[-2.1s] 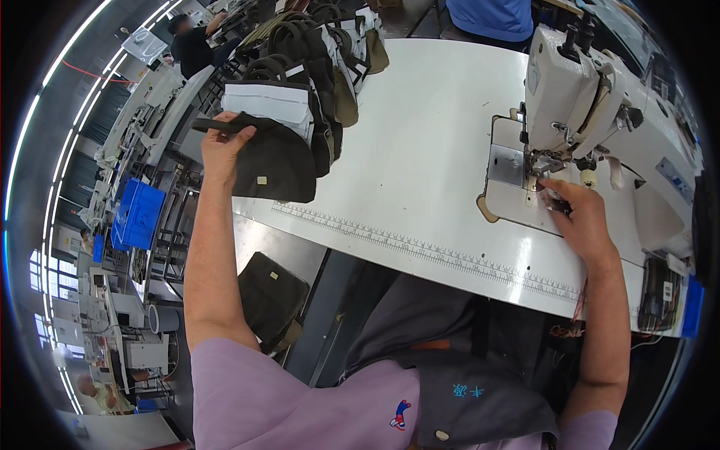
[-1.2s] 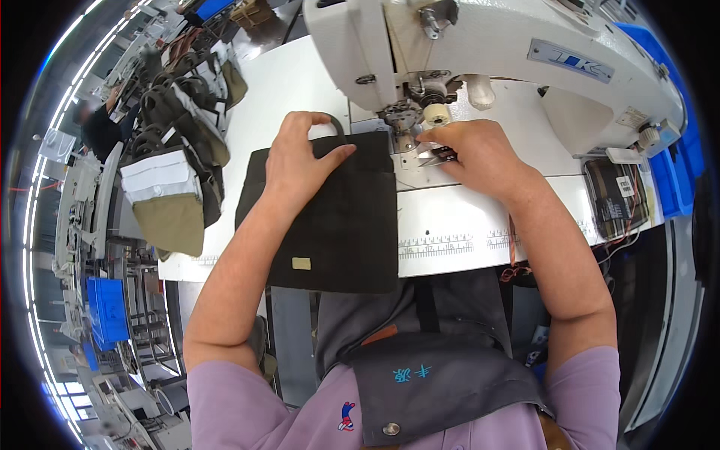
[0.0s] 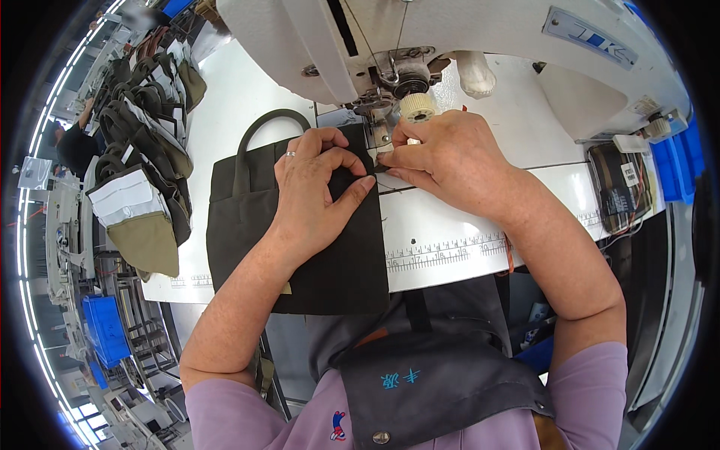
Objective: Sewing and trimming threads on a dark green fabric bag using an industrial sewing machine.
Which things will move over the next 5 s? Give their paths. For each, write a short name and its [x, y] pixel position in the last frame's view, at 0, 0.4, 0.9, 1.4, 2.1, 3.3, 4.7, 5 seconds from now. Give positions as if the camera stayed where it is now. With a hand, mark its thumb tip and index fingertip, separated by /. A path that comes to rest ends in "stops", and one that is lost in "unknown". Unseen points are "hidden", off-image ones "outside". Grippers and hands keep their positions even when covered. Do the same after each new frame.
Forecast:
dark green fabric bag: [299, 219] [301, 218] [301, 219] [299, 221] [298, 222] [302, 185] stops
black thread snips with orange cord: hidden hidden hidden hidden [395, 171] [423, 134] [454, 99] [455, 99]
left hand: [364, 186]/[356, 174] [360, 181]/[353, 174] [357, 179]/[349, 175] [360, 178]/[354, 172] [365, 216]/[366, 171] [368, 161]/[363, 126] [362, 154]/[361, 118] [361, 153]/[360, 118]
right hand: [398, 168]/[400, 163] [400, 168]/[402, 163] [398, 167]/[397, 160] [397, 171]/[401, 164] [402, 168]/[408, 163] [407, 140]/[411, 123] [411, 90]/[409, 86] [418, 78]/[404, 69]

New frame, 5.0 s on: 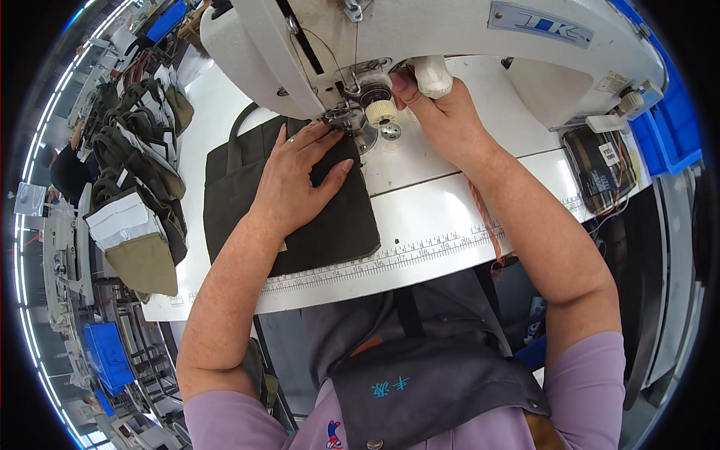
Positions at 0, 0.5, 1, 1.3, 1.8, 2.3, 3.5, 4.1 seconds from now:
dark green fabric bag: [290, 193] [292, 199] [290, 192] [292, 194] [292, 195] [290, 197] [285, 190] [276, 168]
black thread snips with orange cord: [425, 103] [427, 101] [398, 128] [394, 141] hidden hidden [396, 180] [404, 153]
left hand: [343, 164]/[339, 131] [345, 172]/[344, 137] [343, 159]/[329, 134] [371, 187]/[340, 177] [332, 180]/[328, 182] [341, 188]/[339, 185] [364, 219]/[355, 171] [352, 182]/[345, 138]
right hand: [388, 87]/[376, 80] [382, 93]/[381, 99] [377, 136]/[396, 128] [383, 147]/[379, 134] [377, 158]/[377, 157] [389, 158]/[387, 156] [394, 181]/[375, 165] [397, 162]/[377, 141]

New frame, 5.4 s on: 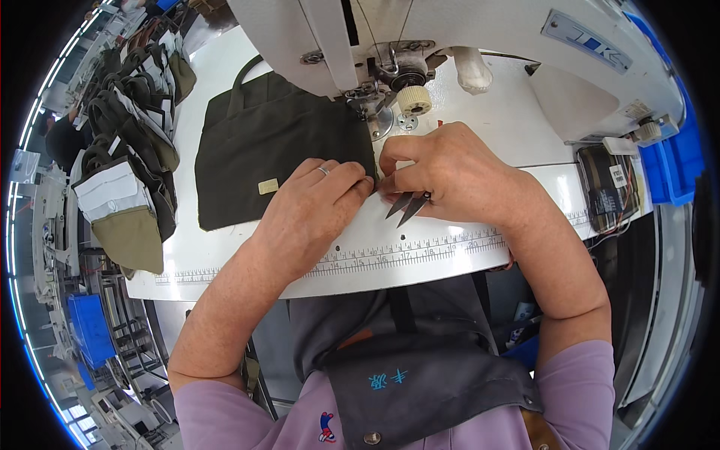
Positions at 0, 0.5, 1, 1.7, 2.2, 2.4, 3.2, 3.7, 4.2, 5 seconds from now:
dark green fabric bag: [283, 152] [286, 152] [286, 152] [279, 148] [276, 134] [275, 123] [258, 144] [277, 203] [282, 207] [291, 206]
black thread snips with orange cord: [414, 201] [421, 194] [417, 180] [393, 211] [420, 178] [413, 166] [408, 147] [406, 154] [409, 153] [441, 129]
left hand: [351, 211]/[367, 187] [352, 202]/[371, 182] [358, 199]/[366, 187] [334, 210]/[358, 183] [330, 202]/[364, 176] [330, 174]/[362, 150] [335, 155]/[354, 124] [354, 169]/[358, 129] [358, 162]/[357, 124] [348, 158]/[340, 117]
right hand: [408, 203]/[398, 192] [409, 201]/[400, 190] [407, 187]/[388, 168] [395, 190]/[386, 184] [412, 187]/[385, 172] [414, 171]/[379, 147] [411, 158]/[387, 129] [405, 160]/[379, 130] [405, 158]/[383, 127] [513, 173]/[524, 167]

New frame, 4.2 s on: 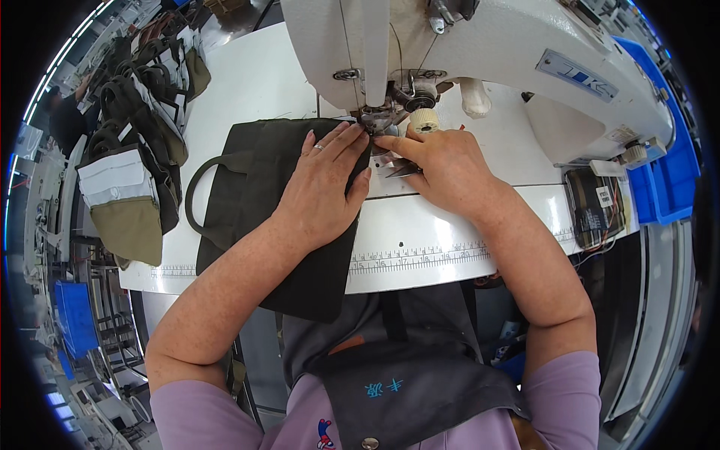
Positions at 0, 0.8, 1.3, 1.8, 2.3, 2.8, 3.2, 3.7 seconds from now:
dark green fabric bag: [287, 209] [294, 210] [295, 208] [296, 206] [296, 208] [297, 210] [298, 212] [308, 222]
black thread snips with orange cord: [409, 168] [442, 147] [442, 147] [442, 147] [442, 147] [442, 147] [442, 147] [424, 145]
plaid pouch with white label: [595, 205] [595, 205] [577, 191] [584, 196] [579, 186] [594, 204] stops
left hand: [363, 173]/[364, 137] [352, 169]/[347, 130] unknown
right hand: [405, 172]/[387, 142] [504, 190]/[514, 185] [603, 226]/[605, 215] [594, 222]/[595, 210] [592, 213]/[602, 195] [599, 226]/[612, 226] [509, 254]/[516, 255] [443, 178]/[442, 150]

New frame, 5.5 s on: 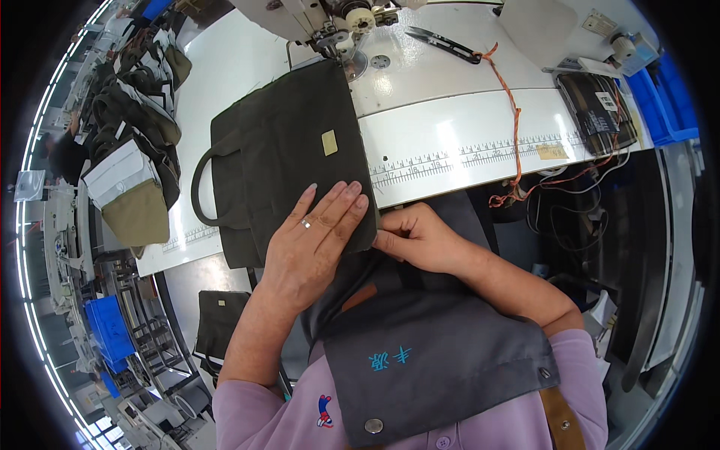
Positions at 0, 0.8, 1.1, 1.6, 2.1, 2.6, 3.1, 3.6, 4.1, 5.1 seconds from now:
dark green fabric bag: [292, 166] [297, 169] [298, 169] [296, 169] [297, 170] [289, 157] [282, 121] [273, 88] [270, 83] [262, 65]
left hand: [336, 236]/[362, 197] [362, 254]/[371, 213] [350, 248]/[368, 216] [347, 239]/[361, 213] [366, 227]/[367, 171] [358, 168]/[357, 126] [344, 116]/[343, 82] [327, 71]/[324, 61] [321, 128]/[340, 102] [306, 90]/[341, 72]
right hand: [361, 241]/[392, 252] [372, 252]/[373, 263] [371, 260]/[389, 266] [389, 234]/[383, 216] [404, 240]/[396, 226] [399, 223]/[391, 214] [384, 164]/[383, 158] [361, 112]/[369, 107] [363, 109]/[358, 99] [371, 91]/[363, 76]

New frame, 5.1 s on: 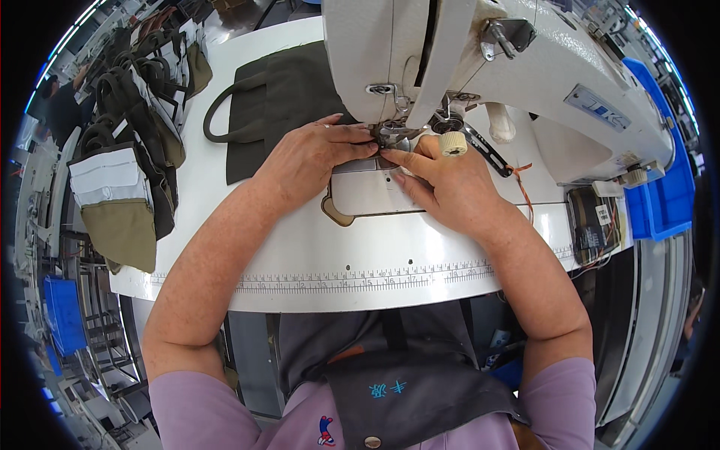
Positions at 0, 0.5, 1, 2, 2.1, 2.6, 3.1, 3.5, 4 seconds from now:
dark green fabric bag: [292, 112] [288, 120] [272, 138] [289, 224] [291, 225] [297, 222] [305, 219] [305, 216] [310, 215]
black thread snips with orange cord: [486, 151] [486, 151] [486, 151] [486, 151] [486, 151] [478, 143] [469, 136] [436, 176] [427, 186]
left hand: [331, 154]/[373, 145] [334, 158]/[370, 145] [333, 175]/[369, 150] [371, 209]/[379, 170] [374, 209]/[380, 170] [378, 201]/[380, 159] [386, 201]/[383, 172] [381, 218]/[357, 213] [378, 212]/[358, 214]
right hand: [401, 177]/[395, 158] [401, 176]/[396, 157] [402, 174]/[394, 158] [403, 176]/[393, 156] [403, 175]/[394, 155] [427, 153]/[431, 145] [467, 141]/[470, 138] [436, 172]/[435, 160] [425, 189]/[412, 167]

